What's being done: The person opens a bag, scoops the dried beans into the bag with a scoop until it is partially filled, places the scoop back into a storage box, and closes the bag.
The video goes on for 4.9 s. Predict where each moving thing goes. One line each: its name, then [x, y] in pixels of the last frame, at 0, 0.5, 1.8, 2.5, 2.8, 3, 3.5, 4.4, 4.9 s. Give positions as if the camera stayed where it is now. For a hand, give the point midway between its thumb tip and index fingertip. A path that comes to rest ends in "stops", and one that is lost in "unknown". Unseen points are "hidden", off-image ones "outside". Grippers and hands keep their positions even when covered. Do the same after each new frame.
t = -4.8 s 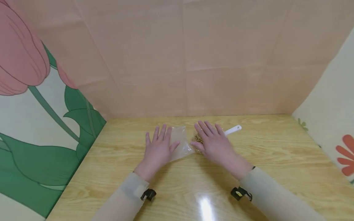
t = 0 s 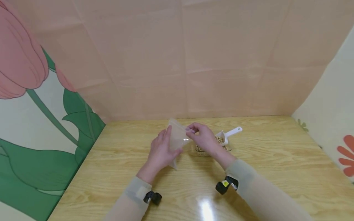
clear plastic zip bag: [178, 138] [180, 139] [178, 137] [172, 132] [171, 131] [171, 132] [172, 132] stops
left hand: [182, 138] [182, 138] [182, 137] [190, 139] [190, 139] [190, 139] [190, 139] [191, 140] [192, 141]
right hand: [193, 131] [195, 131] [193, 136] [191, 136] [191, 137] [190, 138] [190, 139] [191, 136] [193, 136]

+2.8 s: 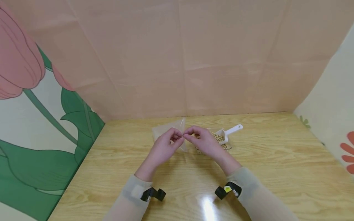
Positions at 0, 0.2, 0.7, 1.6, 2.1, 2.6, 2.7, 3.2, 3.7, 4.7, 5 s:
clear plastic zip bag: [170, 130] [170, 131] [171, 131] [173, 133] [172, 133] [173, 133] [173, 133] [172, 133] [174, 133] [182, 139] [182, 139]

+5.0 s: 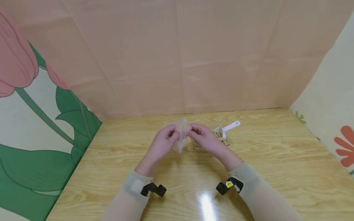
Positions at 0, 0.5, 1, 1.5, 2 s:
left hand: [185, 134] [182, 133] [174, 131] [173, 132] [176, 132]

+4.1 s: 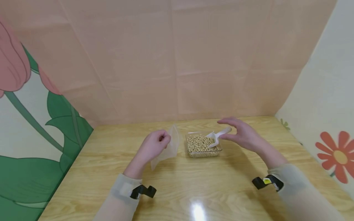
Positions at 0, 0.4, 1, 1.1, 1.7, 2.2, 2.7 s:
white plastic scoop: [216, 137] [217, 137] [217, 136] [217, 136] [219, 135] [221, 132] [223, 132]
right hand: [226, 129] [226, 132] [224, 137] [224, 138] [226, 137] [230, 133] [233, 132]

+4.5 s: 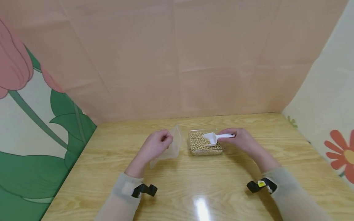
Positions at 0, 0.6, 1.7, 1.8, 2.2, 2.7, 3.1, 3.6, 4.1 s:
clear plastic zip bag: [171, 148] [171, 148] [174, 147] [176, 147] [179, 147] [180, 147] [180, 147] [178, 147] [175, 149]
white plastic scoop: [214, 138] [213, 138] [213, 135] [213, 135] [213, 133] [213, 131] [206, 131] [199, 133] [193, 132]
left hand: [177, 140] [178, 141] [181, 140] [181, 140] [184, 141] [185, 141] [186, 140] [184, 140] [183, 139]
right hand: [224, 137] [223, 138] [226, 135] [226, 135] [227, 134] [227, 131] [220, 131] [213, 132] [206, 130]

